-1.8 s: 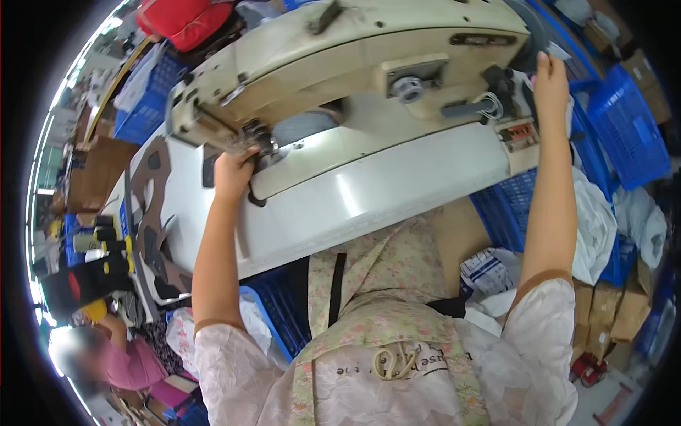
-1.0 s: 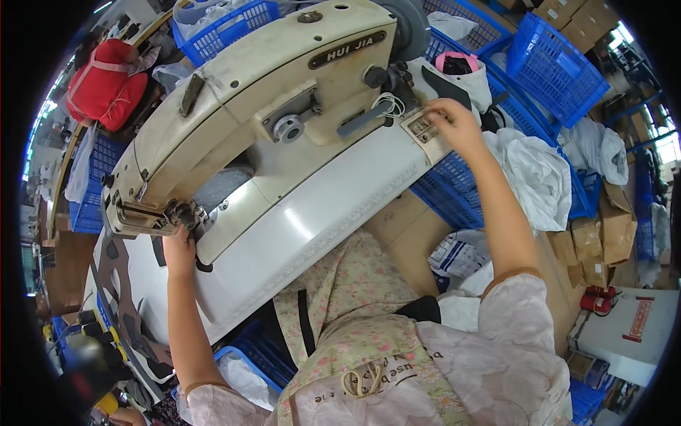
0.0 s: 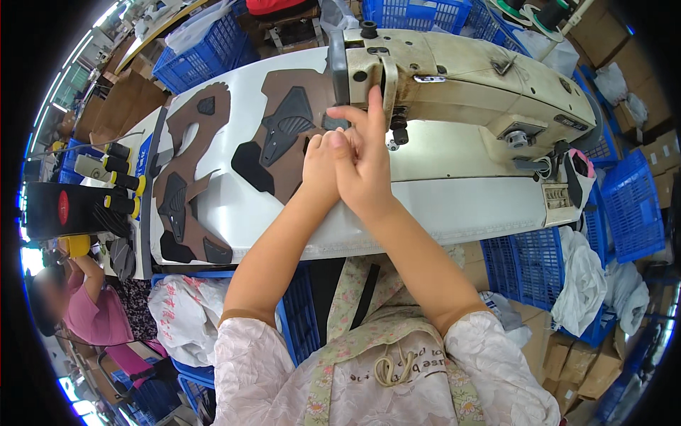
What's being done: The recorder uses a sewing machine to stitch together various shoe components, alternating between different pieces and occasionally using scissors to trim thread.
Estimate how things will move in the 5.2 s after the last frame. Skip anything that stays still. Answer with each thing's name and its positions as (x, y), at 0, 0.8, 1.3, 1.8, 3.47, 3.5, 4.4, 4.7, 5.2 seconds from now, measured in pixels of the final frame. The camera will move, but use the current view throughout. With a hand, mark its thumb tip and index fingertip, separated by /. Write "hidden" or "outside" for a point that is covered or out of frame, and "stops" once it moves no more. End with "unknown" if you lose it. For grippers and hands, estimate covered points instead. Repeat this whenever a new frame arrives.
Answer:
orange thread snips: (445, 201) (404, 198) (368, 185) (321, 154) (557, 204) stops
brown shoe upper with black panels: (293, 126) (281, 127) (268, 119) (262, 116) (227, 154) (226, 154) (186, 98) (217, 222) (386, 341)
black leather patch: hidden hidden hidden hidden hidden hidden (634, 172) (430, 197) (405, 352)
left hand: (352, 159)/(348, 145) (328, 152)/(329, 134) (300, 141)/(305, 127) (289, 142)/(294, 121) (271, 140)/(265, 135) (271, 141)/(264, 136) (144, 94)/(146, 91) (138, 186)/(132, 175) (237, 414)/(161, 324)
right hand: (328, 141)/(373, 92) (388, 193)/(388, 176) (351, 195)/(362, 179) (323, 132)/(312, 141) (539, 118)/(542, 112) (536, 118)/(539, 111) (629, 175)/(641, 171) (433, 281)/(443, 227) (442, 326)/(447, 311)

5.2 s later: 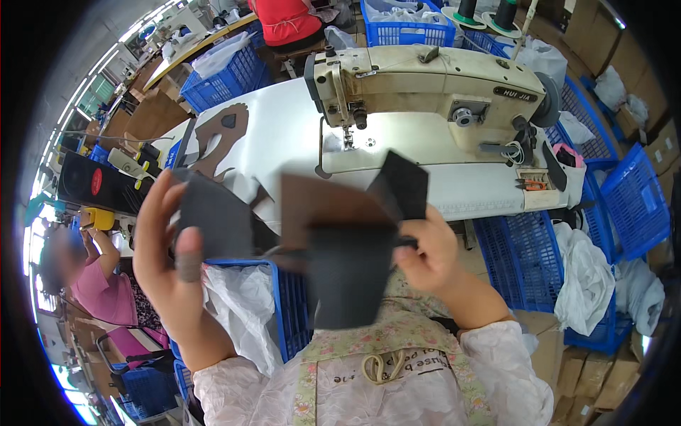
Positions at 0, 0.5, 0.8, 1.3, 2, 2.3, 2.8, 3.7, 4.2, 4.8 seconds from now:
brown shoe upper with black panels: (314, 224) (359, 246) (359, 247) (349, 253) (342, 262) (336, 258) (334, 250) (324, 225) stops
black leather patch: (349, 272) (441, 200) (397, 200) (365, 216) (299, 235) (271, 270) (258, 259) (280, 160) (255, 163) (315, 178)
left hand: (193, 234)/(176, 186) (367, 194)/(344, 191) (375, 192)/(363, 191) (357, 191)/(346, 201) (274, 202)/(289, 209) (254, 244)/(257, 249) (252, 225)/(234, 235) (324, 164)/(355, 145) (298, 161)/(320, 143) (337, 146)/(321, 155)
right hand: (383, 251)/(384, 231) (435, 209)/(438, 202) (406, 224)/(403, 224) (384, 191)/(375, 173) (386, 211)/(383, 196) (386, 211)/(383, 197) (377, 209)/(379, 192) (363, 196)/(381, 173) (361, 194)/(375, 171) (350, 191)/(358, 169)

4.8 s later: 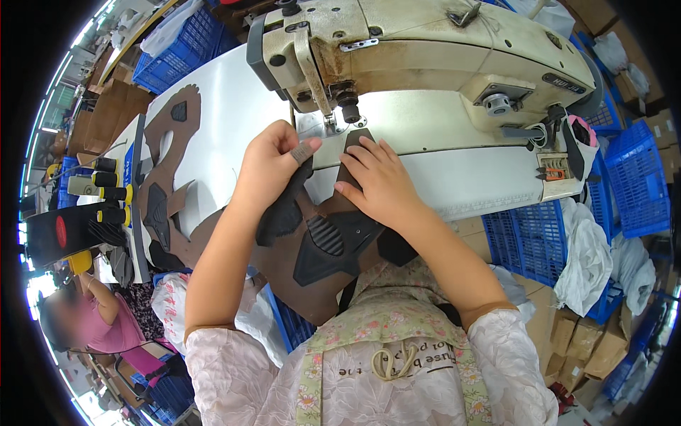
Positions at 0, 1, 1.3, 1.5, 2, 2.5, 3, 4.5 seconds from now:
brown shoe upper with black panels: (317, 240) (327, 254) (324, 254) (326, 254) (328, 254) (328, 253) (333, 249) (344, 226)
black leather patch: (293, 186) (327, 169) (327, 157) (328, 158) (327, 157) (328, 154) (327, 151) (321, 135)
left hand: (317, 139)/(296, 152) (325, 202)/(321, 181) (328, 189)/(327, 158) (327, 193)/(328, 159) (328, 192)/(326, 158) (330, 195)/(332, 162) (331, 189)/(342, 160) (327, 166)/(333, 135)
right hand: (339, 189)/(347, 157) (345, 207)/(348, 170) (350, 206)/(353, 175) (345, 205)/(354, 174) (345, 206)/(352, 174) (345, 206)/(350, 174) (347, 197)/(349, 166) (348, 170)/(344, 142)

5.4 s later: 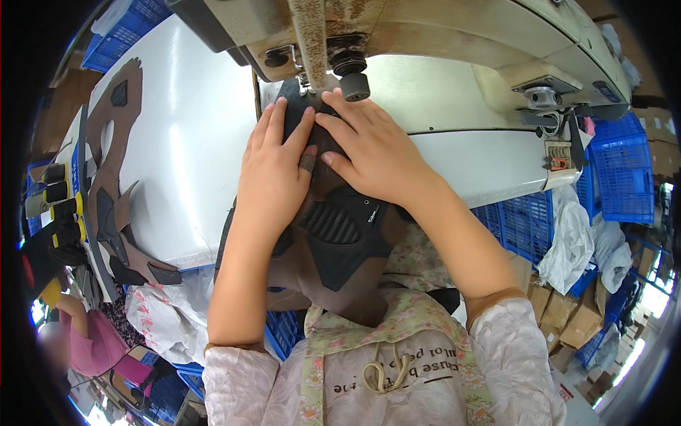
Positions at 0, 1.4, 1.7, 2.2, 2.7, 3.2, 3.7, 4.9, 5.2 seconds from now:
brown shoe upper with black panels: (330, 224) (328, 224) (327, 224) (330, 224) (330, 219) (332, 216) (330, 199) (323, 176) (321, 164)
black leather patch: hidden (294, 107) (293, 107) (289, 112) (284, 122) (284, 123) (280, 113) (272, 100) (267, 92)
right hand: (328, 156)/(325, 117) (330, 163)/(330, 133) (342, 167)/(333, 135) (339, 170)/(332, 135) (338, 163)/(330, 129) (338, 160)/(331, 128) (337, 141)/(330, 110) (334, 147)/(333, 102) (332, 137)/(332, 91)

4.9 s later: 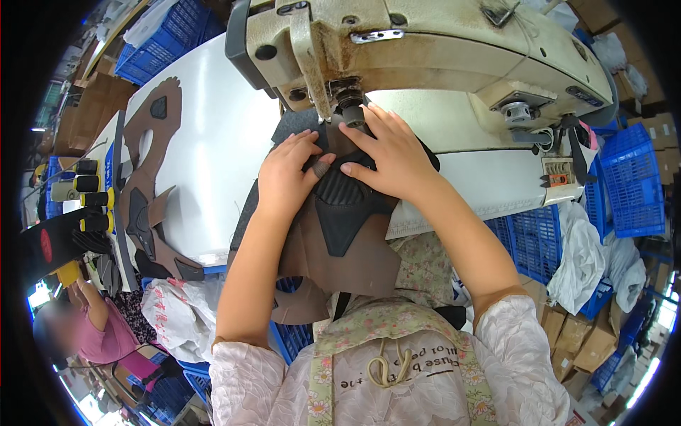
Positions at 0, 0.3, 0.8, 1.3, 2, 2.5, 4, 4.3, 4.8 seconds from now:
brown shoe upper with black panels: (337, 192) (336, 182) (329, 172) (324, 161) (325, 160) (355, 162) (392, 156) stops
black leather patch: (296, 126) (292, 119) (285, 114) hidden hidden (286, 111) (277, 117) stops
left hand: (330, 158)/(314, 150) (327, 149)/(312, 142) (324, 134)/(307, 130) (322, 127)/(308, 121) (303, 153)/(289, 120) (331, 202)/(310, 162) (288, 148)/(313, 129) (286, 149)/(311, 130) unknown
right hand: (347, 167)/(346, 128) (345, 159)/(346, 119) (340, 144)/(348, 114) (336, 137)/(358, 113) (336, 136)/(356, 110) (345, 115)/(355, 95) (322, 187)/(319, 161) stops

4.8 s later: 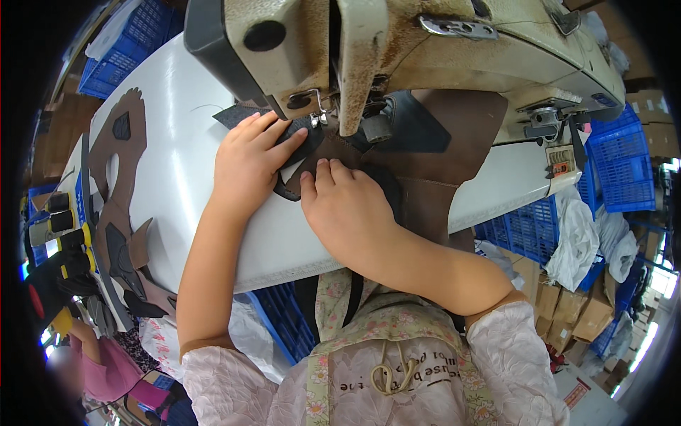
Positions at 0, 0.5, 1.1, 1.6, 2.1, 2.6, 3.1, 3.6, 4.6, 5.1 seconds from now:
brown shoe upper with black panels: (402, 160) (400, 160) (397, 152) (396, 153) (385, 162) (380, 150) (347, 147) (341, 150) stops
black leather patch: (255, 119) (250, 111) (251, 96) (284, 126) (284, 124) (234, 109) (303, 133) (313, 135) (308, 130) (306, 131)
right hand: (321, 206)/(313, 173) (317, 193)/(310, 168) (306, 173)/(305, 159) (301, 176)/(296, 148) (378, 334)/(392, 300) (371, 237)/(391, 171) (416, 181)/(409, 137) (370, 154)/(360, 137) (354, 152)/(342, 143) (355, 144)/(336, 140)

